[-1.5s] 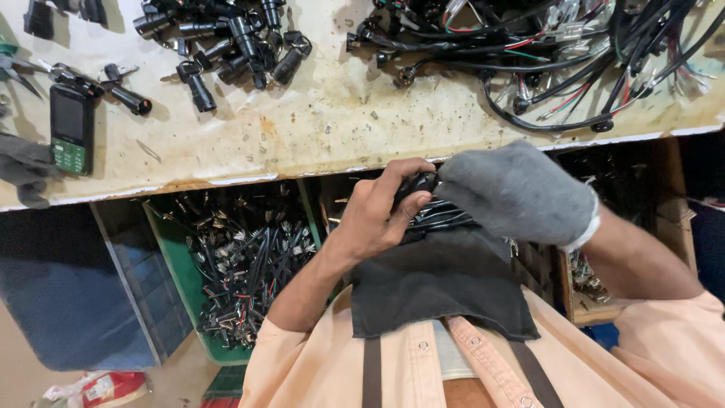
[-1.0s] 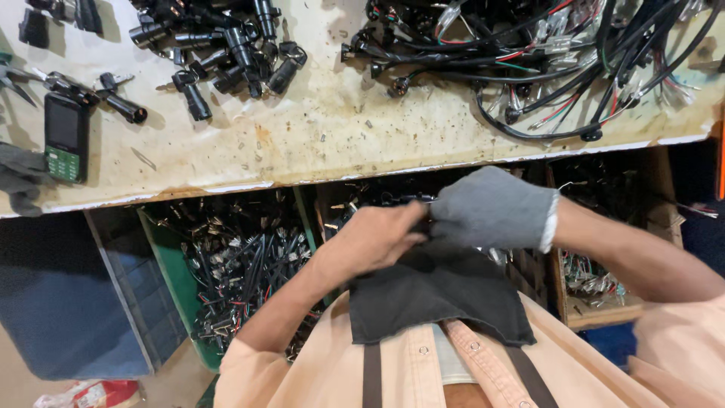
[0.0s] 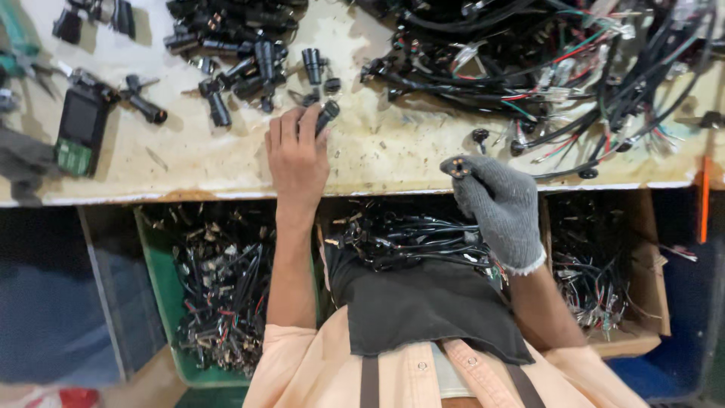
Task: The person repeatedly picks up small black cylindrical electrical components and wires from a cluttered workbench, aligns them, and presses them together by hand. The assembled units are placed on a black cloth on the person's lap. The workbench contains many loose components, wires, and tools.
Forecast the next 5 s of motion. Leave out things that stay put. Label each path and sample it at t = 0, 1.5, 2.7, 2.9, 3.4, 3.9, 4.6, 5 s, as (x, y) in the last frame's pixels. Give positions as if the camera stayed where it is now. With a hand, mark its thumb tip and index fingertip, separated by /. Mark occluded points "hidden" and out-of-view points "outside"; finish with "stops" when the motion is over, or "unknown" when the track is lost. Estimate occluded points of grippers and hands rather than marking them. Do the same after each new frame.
black ignition lock barrel: (324, 116) (427, 232) (390, 272) (390, 272) (390, 272) hidden hidden hidden
black wire harness with round connector: (462, 172) (447, 244) (441, 274) (441, 274) (441, 274) hidden hidden hidden
black ignition lock barrel: (312, 65) (312, 65) (375, 165) (421, 202) (427, 209) (443, 239) (391, 272) (386, 270)
black wire harness with round connector: (561, 171) (561, 171) (458, 206) (552, 228) (542, 233) (471, 241) (449, 274) (445, 272)
black wire harness with round connector: hidden hidden hidden hidden hidden hidden (508, 149) (456, 132)
left hand: (325, 131)/(306, 110) (429, 248)/(435, 210) (373, 177)/(375, 148) (421, 209)/(426, 187) (428, 217)/(427, 192) (442, 262)/(451, 225) (418, 250)/(411, 237) unknown
right hand: (459, 176)/(449, 168) (441, 227)/(447, 224) (444, 205)/(452, 196) (460, 222)/(451, 212) (448, 224)/(448, 207) (452, 256)/(444, 242) (512, 151)/(503, 142) (438, 135)/(447, 121)

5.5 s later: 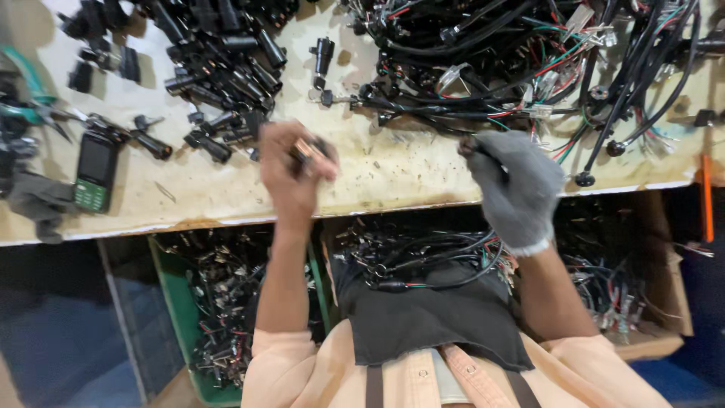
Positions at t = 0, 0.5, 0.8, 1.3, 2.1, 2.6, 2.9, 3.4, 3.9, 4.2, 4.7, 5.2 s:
black ignition lock barrel: (308, 154) (391, 234) (410, 223) (416, 242) (397, 280) (396, 292) (396, 292) (396, 292) (396, 292) (396, 292) (396, 292) hidden
black wire harness with round connector: (489, 162) (483, 218) (476, 214) (488, 240) (448, 283) (453, 280) (453, 280) (453, 280) (453, 280) (453, 280) (453, 280) hidden
black ignition lock barrel: (323, 57) (323, 57) (323, 57) (323, 57) (323, 57) (323, 57) (295, 61) (398, 191) (401, 152) (393, 158) (398, 211) (412, 212)
black wire harness with round connector: hidden hidden hidden hidden (409, 116) (436, 111) (449, 118) (411, 100) (493, 96) (572, 80) (461, 204) (453, 211)
left hand: (342, 152)/(318, 131) (407, 237)/(407, 226) (409, 234)/(423, 214) (430, 256)/(428, 213) (432, 265)/(425, 253) (328, 69)/(298, 39) (311, 74)/(300, 50) (409, 198)/(409, 159) (426, 147)/(419, 140) (420, 146)/(407, 138) (416, 222)/(410, 180) (426, 217)/(410, 190)
right hand: (468, 152)/(475, 146) (469, 209)/(464, 203) (460, 212)/(454, 203) (444, 257)/(452, 249) (363, 115)/(368, 109) (423, 144)/(434, 137) (509, 145)/(529, 133) (530, 43)/(529, 37) (524, 48)/(528, 24) (688, 20)/outside (453, 202)/(454, 191) (445, 207)/(448, 195)

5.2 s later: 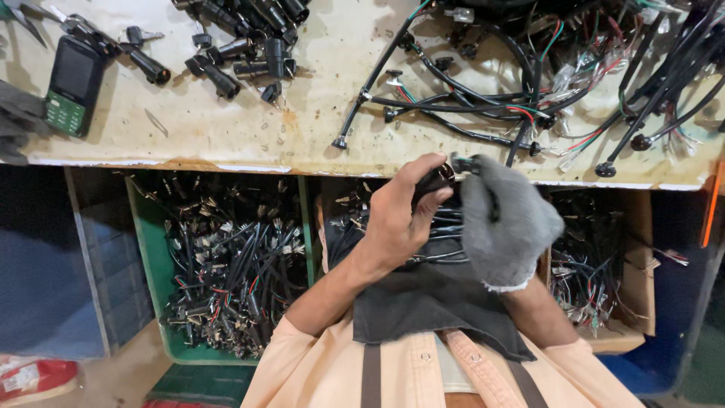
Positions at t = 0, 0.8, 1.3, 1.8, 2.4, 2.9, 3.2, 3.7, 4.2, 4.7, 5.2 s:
black ignition lock barrel: (435, 179) (435, 182) (448, 208) (423, 245) (394, 263) (394, 263) (394, 263) hidden hidden hidden hidden
black wire harness with round connector: (481, 181) (463, 183) (474, 213) (464, 247) (449, 255) (449, 255) (449, 255) hidden hidden hidden hidden
black ignition lock barrel: (275, 57) (275, 57) (275, 57) (275, 57) (275, 57) (274, 68) (389, 163) (430, 206) (439, 222) (408, 250) (406, 270)
black wire harness with round connector: (374, 74) (374, 74) (374, 74) (374, 74) (396, 51) (475, 165) (455, 186) (535, 209) (508, 218) (469, 271) (461, 253)
black wire harness with round connector: (530, 108) (530, 108) (530, 108) (530, 108) (530, 108) (530, 108) (530, 108) (530, 108) (530, 108) (530, 108) (545, 118)
left hand: (444, 187)/(435, 155) (442, 194)/(438, 161) (451, 230)/(462, 187) (441, 262)/(449, 235) (398, 224)/(393, 214) (296, 70)/(271, 51) (392, 171)/(383, 142) (430, 220)/(440, 189) (444, 230)/(454, 202) (390, 259)/(420, 248) (327, 87)/(320, 54)
right hand: (468, 179)/(474, 166) (454, 193)/(463, 187) (465, 211)/(466, 212) (459, 251)/(463, 244) (374, 101)/(372, 101) (472, 177)/(458, 178) (451, 186)/(441, 179) (471, 231)/(472, 219) (461, 240)/(477, 233) (498, 234)/(500, 215) (500, 224)/(512, 189)

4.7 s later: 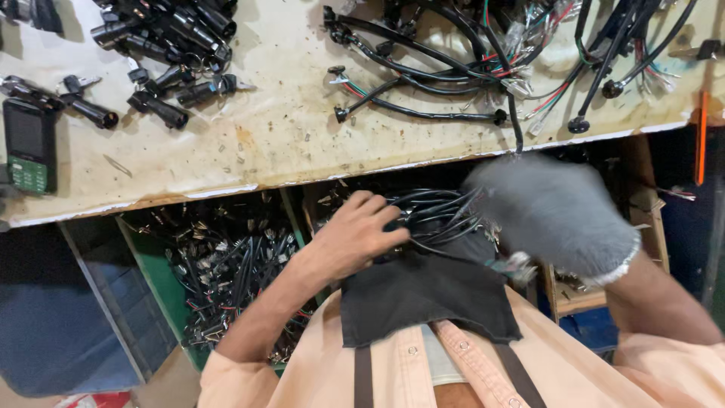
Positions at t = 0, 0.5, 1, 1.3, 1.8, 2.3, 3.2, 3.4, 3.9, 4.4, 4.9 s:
black ignition lock barrel: (391, 244) (386, 267) (386, 267) (386, 267) (386, 267) (386, 267) hidden hidden hidden hidden hidden
black wire harness with round connector: (455, 254) (439, 239) (439, 239) (439, 239) hidden hidden hidden hidden hidden hidden hidden
black ignition lock barrel: hidden hidden hidden (245, 23) (393, 177) (386, 179) (401, 224) (405, 234) (393, 247) (389, 262) (389, 262)
black wire harness with round connector: (510, 96) (476, 98) (472, 129) (464, 159) (423, 163) (415, 177) (435, 221) (445, 241) (435, 235) (431, 242) (431, 242)
black ignition lock barrel: (196, 93) (196, 93) (196, 93) (196, 93) (196, 93) (196, 93) (196, 93) (196, 93) (196, 93) (208, 97) (219, 101)
black wire harness with round connector: (397, 82) (397, 82) (397, 82) (397, 82) (397, 82) (397, 82) (397, 82) (397, 82) (397, 82) outside (443, 161)
left hand: (380, 252)/(406, 237) (275, 96)/(258, 65) (224, 3)/outside (274, 36)/(243, 8) (407, 184)/(396, 153) (405, 189)/(397, 156) (416, 237)/(416, 202) (421, 244)/(423, 211) (414, 263)/(411, 244) (246, 128)/(235, 97) (236, 112)/(204, 96)
right hand: (478, 212)/(476, 192) (460, 211)/(466, 174) (460, 134)/(442, 132) (463, 155)/(446, 153) (431, 176)/(433, 162) (426, 195)/(428, 193) (426, 222)/(420, 213) (433, 229)/(438, 227) (419, 181)/(415, 158) (501, 40)/outside (436, 166)/(421, 158)

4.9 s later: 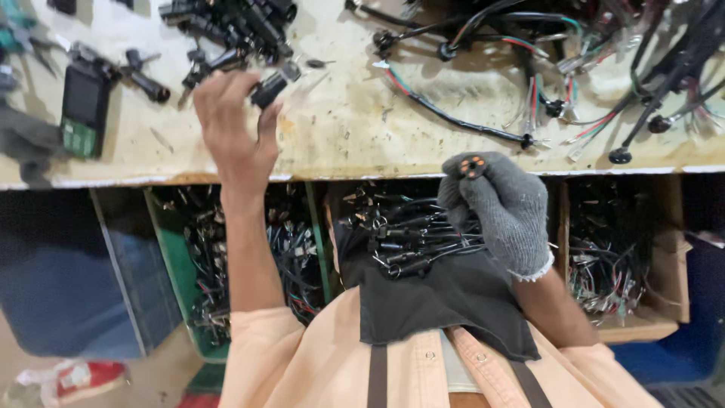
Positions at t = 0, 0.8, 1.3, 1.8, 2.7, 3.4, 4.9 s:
black ignition lock barrel: (268, 90) (422, 202) (418, 248) (411, 265) (411, 265) (411, 265) hidden
black wire harness with round connector: (478, 175) (549, 177) (469, 244) (469, 251) (469, 251) hidden hidden
black ignition lock barrel: hidden hidden hidden hidden (301, 24) (400, 186) (430, 206)
black wire harness with round connector: hidden hidden hidden (505, 38) (466, 174) (417, 208) (454, 207)
left hand: (282, 102)/(254, 83) (436, 218)/(436, 178) (431, 269)/(439, 240) (423, 237)/(421, 222) (323, 27)/(294, 2) (407, 191)/(414, 161) (435, 213)/(441, 192)
right hand: (471, 178)/(457, 169) (448, 221)/(454, 211) (454, 259)/(454, 247) (507, 47)/(506, 33) (475, 178)/(467, 168) (426, 206)/(425, 198) (455, 209)/(457, 208)

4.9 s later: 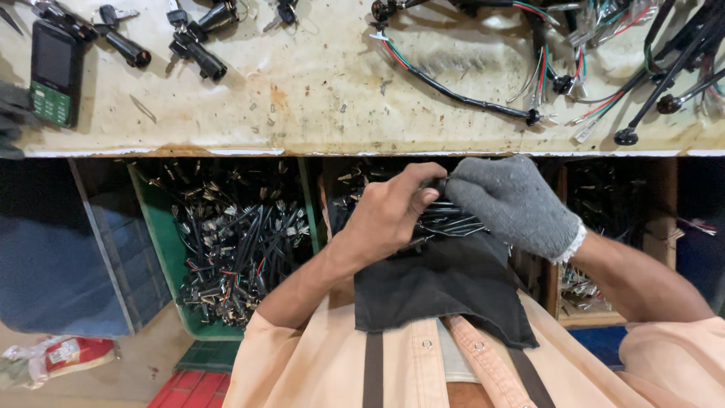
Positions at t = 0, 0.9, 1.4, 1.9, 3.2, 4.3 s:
black ignition lock barrel: (428, 186) (403, 237) (399, 246) (399, 246) hidden hidden
black wire harness with round connector: (453, 187) (461, 249) (462, 234) (462, 234) hidden hidden
black ignition lock barrel: hidden hidden hidden hidden (412, 176) (393, 229)
black wire harness with round connector: (453, 96) (453, 96) (456, 31) (443, 53) (438, 84) (468, 222)
left hand: (434, 193)/(440, 171) (435, 239)/(430, 227) (376, 154)/(370, 141) outside (427, 184)/(413, 156) (407, 223)/(413, 200)
right hand: (454, 190)/(456, 189) (450, 190)/(458, 179) outside (573, 95)/(586, 86) (435, 176)/(434, 161) (413, 23)/(410, 6)

